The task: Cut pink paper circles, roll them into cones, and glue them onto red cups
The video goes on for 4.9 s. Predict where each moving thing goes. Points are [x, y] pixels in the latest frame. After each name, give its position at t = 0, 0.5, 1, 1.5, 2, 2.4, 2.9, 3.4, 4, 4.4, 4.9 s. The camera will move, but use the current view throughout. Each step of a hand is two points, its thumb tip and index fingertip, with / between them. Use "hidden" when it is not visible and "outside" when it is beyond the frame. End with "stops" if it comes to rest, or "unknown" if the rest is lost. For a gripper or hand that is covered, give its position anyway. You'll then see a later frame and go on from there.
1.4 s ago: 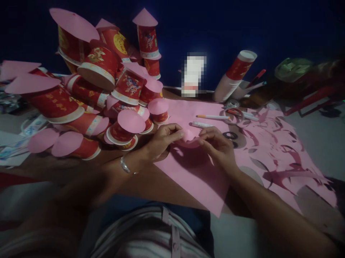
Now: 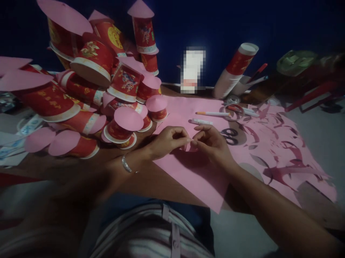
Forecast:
small pink paper cone: [189, 145] [188, 141] [188, 141] [189, 139] [189, 139] [188, 141] [190, 141] [192, 137] [187, 143] [191, 138] [189, 140]
left hand: [193, 140]/[188, 145] [192, 137]/[186, 141] [192, 136]/[187, 141] [191, 134]/[186, 139] [191, 136]/[186, 140] [192, 137]/[188, 142] [194, 139]/[190, 144] [191, 139]/[190, 140] [192, 137]/[188, 141] [189, 135]/[187, 138] [189, 134]/[185, 137]
right hand: [191, 141]/[196, 130] [186, 146]/[190, 126] [186, 145]/[190, 125] [188, 144]/[190, 123] [188, 144]/[190, 125] [190, 140]/[192, 124] [191, 140]/[194, 122] [196, 136]/[197, 123] [190, 144]/[190, 142] [194, 140]/[195, 142] [196, 138]/[196, 142]

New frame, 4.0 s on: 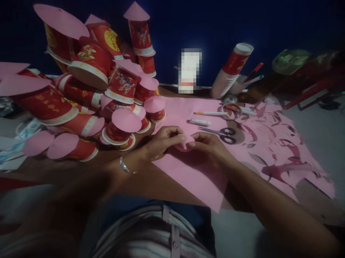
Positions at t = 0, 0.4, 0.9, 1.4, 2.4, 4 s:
small pink paper cone: [185, 143] [188, 138] [187, 140] [186, 139] [185, 138] [150, 141]
left hand: [190, 137]/[186, 141] [187, 135]/[185, 138] [186, 134]/[183, 137] [184, 132]/[181, 137] [180, 138]/[174, 140] [150, 152]/[150, 151]
right hand: [188, 144]/[188, 142] [191, 140]/[193, 142] [194, 138]/[194, 142] [197, 131]/[199, 143] [195, 135]/[200, 144] [177, 154]/[173, 153]

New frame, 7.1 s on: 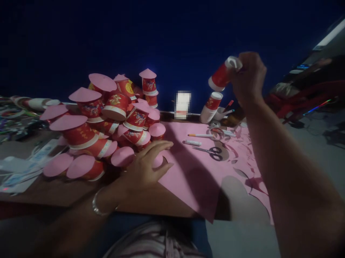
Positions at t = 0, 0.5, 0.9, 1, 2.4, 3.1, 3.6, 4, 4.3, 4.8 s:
red paper cup: [224, 75] [185, 168] [185, 160] [183, 160] [181, 168] [181, 168] [181, 168] [189, 159] [184, 153] [180, 153]
white marker with orange end: [203, 135] [203, 135] [203, 135] [199, 134] [201, 149] [205, 145] [207, 144] [208, 144] [212, 145] [193, 165]
orange marker cap: [192, 135] [192, 135] [192, 135] [192, 134] [184, 147] [178, 144] [176, 142] [173, 142] stops
left hand: [170, 161]/[173, 145] [195, 174]/[190, 156] [194, 165]/[187, 154] [192, 163]/[185, 154] [184, 146]/[182, 147] [178, 145]/[179, 145] [170, 152]/[178, 143] [191, 161]/[191, 148] [185, 152]/[187, 146] [179, 144]/[183, 146]
right hand: [232, 68]/[234, 59] [193, 151]/[188, 143] [201, 137]/[201, 139] [199, 137]/[201, 139] [199, 148]/[193, 146] [204, 141]/[201, 140] [203, 142]/[201, 141] [208, 140]/[201, 139] [211, 140]/[209, 143] [191, 174]/[188, 173]

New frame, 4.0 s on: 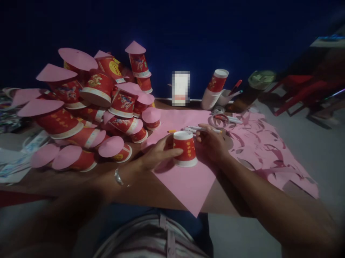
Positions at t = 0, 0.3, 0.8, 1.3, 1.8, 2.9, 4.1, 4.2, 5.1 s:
red paper cup: [184, 148] [179, 142] [175, 142] stops
white marker with orange end: [205, 129] [195, 122] [178, 155] [181, 163] [179, 161] [179, 159] [176, 160] stops
left hand: [185, 151]/[188, 137] [180, 141]/[183, 134] [172, 132]/[180, 134] [175, 135]/[180, 137] [176, 135]/[180, 135] [177, 137]/[181, 136] stops
right hand: [207, 126]/[200, 127] [211, 126]/[209, 131] [185, 165]/[181, 164] [186, 165]/[184, 166] [184, 166]/[178, 161] [187, 162]/[184, 163] stops

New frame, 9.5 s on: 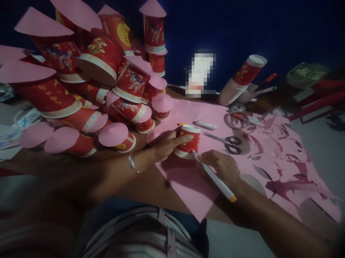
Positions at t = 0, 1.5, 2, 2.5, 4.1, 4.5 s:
white marker with orange end: [215, 178] [215, 181] [214, 182] [215, 183] [213, 184] hidden
right hand: [198, 159]/[198, 164] [199, 162]/[198, 165] [199, 162]/[198, 167] [198, 168]/[197, 168] [196, 167]/[195, 168] unknown

